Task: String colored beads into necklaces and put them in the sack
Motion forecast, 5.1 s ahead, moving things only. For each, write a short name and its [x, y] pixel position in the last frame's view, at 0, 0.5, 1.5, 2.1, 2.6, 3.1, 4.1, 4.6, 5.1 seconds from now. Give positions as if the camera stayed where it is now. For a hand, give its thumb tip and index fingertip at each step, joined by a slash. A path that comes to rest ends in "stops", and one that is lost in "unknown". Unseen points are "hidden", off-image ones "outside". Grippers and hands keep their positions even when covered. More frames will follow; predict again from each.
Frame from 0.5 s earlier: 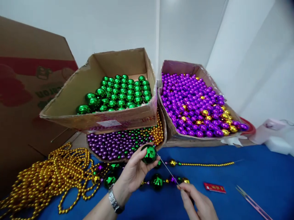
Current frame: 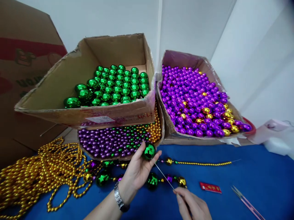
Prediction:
purple, green and gold bead necklace: [153, 181] [153, 181] [153, 181] [153, 181] [153, 181] [153, 181] [153, 181] [159, 174] [159, 169]
long beading needle: hidden [164, 177] [173, 160] [176, 159] [173, 158] [190, 161] [210, 167] [262, 154] [290, 161]
large green bead: [149, 152] [149, 151] [179, 170] [183, 169] [181, 169] [193, 162] [196, 173] stops
small gold bead: hidden hidden hidden [162, 134] [166, 143] [185, 149] [200, 172] [206, 180] [199, 173]
left hand: [145, 143]/[148, 144] [145, 143]/[146, 141] [158, 141]/[160, 139] [161, 135]/[163, 133] [165, 142]/[166, 141] [184, 149]/[184, 147] [211, 161]/[213, 157] [209, 184]/[208, 182] [200, 180]/[194, 174]

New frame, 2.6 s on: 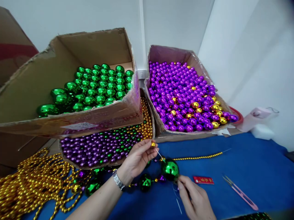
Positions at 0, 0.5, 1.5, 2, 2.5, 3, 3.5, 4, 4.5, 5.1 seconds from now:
purple, green and gold bead necklace: [145, 182] [145, 182] [145, 182] [149, 178] [148, 173] [145, 173] stops
long beading needle: [163, 159] [180, 160] [200, 163] [247, 145] [271, 149] [232, 152] [217, 148] [199, 149] [192, 151] [191, 156]
large green bead: [170, 170] [182, 161] [185, 172] stops
small gold bead: [153, 145] [171, 150] [190, 169] [197, 176] [191, 169] [190, 176] stops
medium purple bead: hidden hidden hidden hidden hidden hidden hidden [187, 119] [185, 128] [183, 139]
left hand: [153, 143]/[154, 142] [171, 150]/[171, 147] [199, 158]/[201, 153] [200, 180]/[200, 177] [192, 176]/[187, 170] [194, 150]/[191, 145] [175, 118]/[177, 114] [190, 116]/[189, 114] [184, 125]/[182, 123] [188, 139]/[180, 130]
right hand: [181, 185]/[176, 182] [194, 175]/[188, 169] [203, 173]/[197, 167] [235, 165]/[226, 160] [252, 158]/[245, 153] [225, 160]/[219, 155] [217, 164]/[207, 160] [206, 169]/[198, 163] [203, 170]/[194, 165] [199, 173]/[192, 167]

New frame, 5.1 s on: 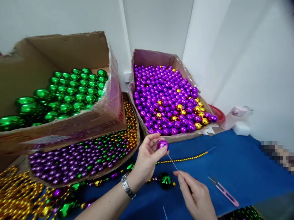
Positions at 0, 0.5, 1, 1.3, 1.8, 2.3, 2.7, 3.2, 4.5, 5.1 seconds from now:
purple, green and gold bead necklace: [115, 183] [115, 183] [115, 183] [115, 183] [115, 183] [115, 183] [115, 183] [115, 183] [149, 165] [169, 162]
long beading needle: [173, 163] [163, 170] [162, 168] [164, 161] [159, 166] [158, 169] [169, 162] [182, 167] [230, 167] [239, 163]
medium purple bead: [163, 146] [152, 155] [160, 165] [172, 171] [167, 175] [165, 177] [175, 166] [179, 170] [176, 172] [176, 172]
small green bead: hidden hidden hidden hidden hidden [145, 153] [160, 153] hidden hidden hidden
left hand: [167, 147]/[161, 137] [156, 157]/[148, 145] [163, 171]/[154, 151] [125, 150]/[129, 146] [130, 145]/[131, 142] [144, 152]/[145, 150] [162, 157]/[160, 150] [180, 161]/[182, 163] [187, 156]/[186, 164] [197, 156]/[195, 163]
right hand: [181, 180]/[174, 174] [171, 185]/[166, 179] [173, 186]/[168, 180] [178, 186]/[174, 182] [174, 188]/[168, 186] [173, 189]/[168, 192] [183, 177]/[176, 173] [183, 174]/[180, 170] [236, 157]/[237, 164] [200, 157]/[195, 151]

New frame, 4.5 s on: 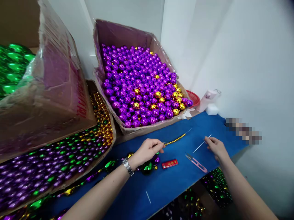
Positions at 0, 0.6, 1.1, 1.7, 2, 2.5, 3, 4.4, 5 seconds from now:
purple, green and gold bead necklace: [113, 170] [128, 163] [134, 157] [128, 161] [132, 162] [129, 166] [127, 192] [119, 176] [124, 181]
long beading needle: [202, 144] [203, 151] stops
medium purple bead: [157, 160] [157, 160] [157, 160] [157, 160] [157, 160] [157, 160] [150, 155] hidden [148, 162]
left hand: [164, 144]/[164, 152] [173, 143]/[171, 150] [169, 140]/[166, 145] [163, 137]/[162, 140] [169, 142]/[168, 146] [171, 150]/[167, 156] [170, 136]/[166, 142] [179, 173]/[178, 174] [159, 155]/[156, 161]
right hand: [206, 136]/[207, 141] [176, 142]/[172, 138] [186, 132]/[184, 130] [188, 136]/[182, 133] [174, 146]/[163, 140] [169, 144]/[165, 142] [194, 121]/[186, 129] [88, 176]/[96, 171] [162, 156]/[162, 158]

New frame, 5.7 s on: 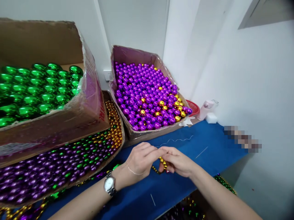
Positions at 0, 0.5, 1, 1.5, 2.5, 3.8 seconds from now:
medium purple bead: hidden hidden hidden hidden [152, 157] [154, 151]
left hand: [155, 158]/[168, 152] [159, 152]/[159, 147] [157, 154]/[163, 150] [154, 155]/[159, 152] [142, 143]/[142, 149] [148, 148]/[150, 154]
right hand: [159, 154]/[155, 159] [160, 165]/[159, 168] [156, 157]/[151, 161] [157, 158]/[158, 163] [165, 156]/[165, 161] [160, 158]/[159, 161]

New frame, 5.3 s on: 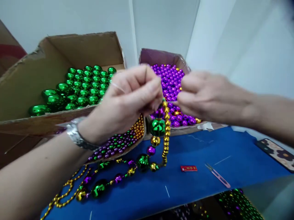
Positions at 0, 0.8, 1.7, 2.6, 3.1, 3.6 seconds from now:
purple, green and gold bead necklace: [143, 161] [156, 172] [157, 163] [159, 165] [157, 173] [148, 180]
large green bead: [158, 127] hidden hidden hidden [170, 145] [165, 145]
medium purple bead: [158, 112] hidden hidden [167, 139] [166, 142] [160, 144]
left hand: [167, 84]/[158, 96] [172, 142]/[174, 147] [168, 136]/[164, 142] [169, 139]/[165, 144] [165, 146]/[163, 153] [158, 150]/[158, 156]
right hand: [178, 102]/[189, 107] [179, 141]/[182, 148] [171, 140]/[164, 131] [168, 147]/[174, 130] [171, 161]/[166, 157] [170, 144]/[168, 146]

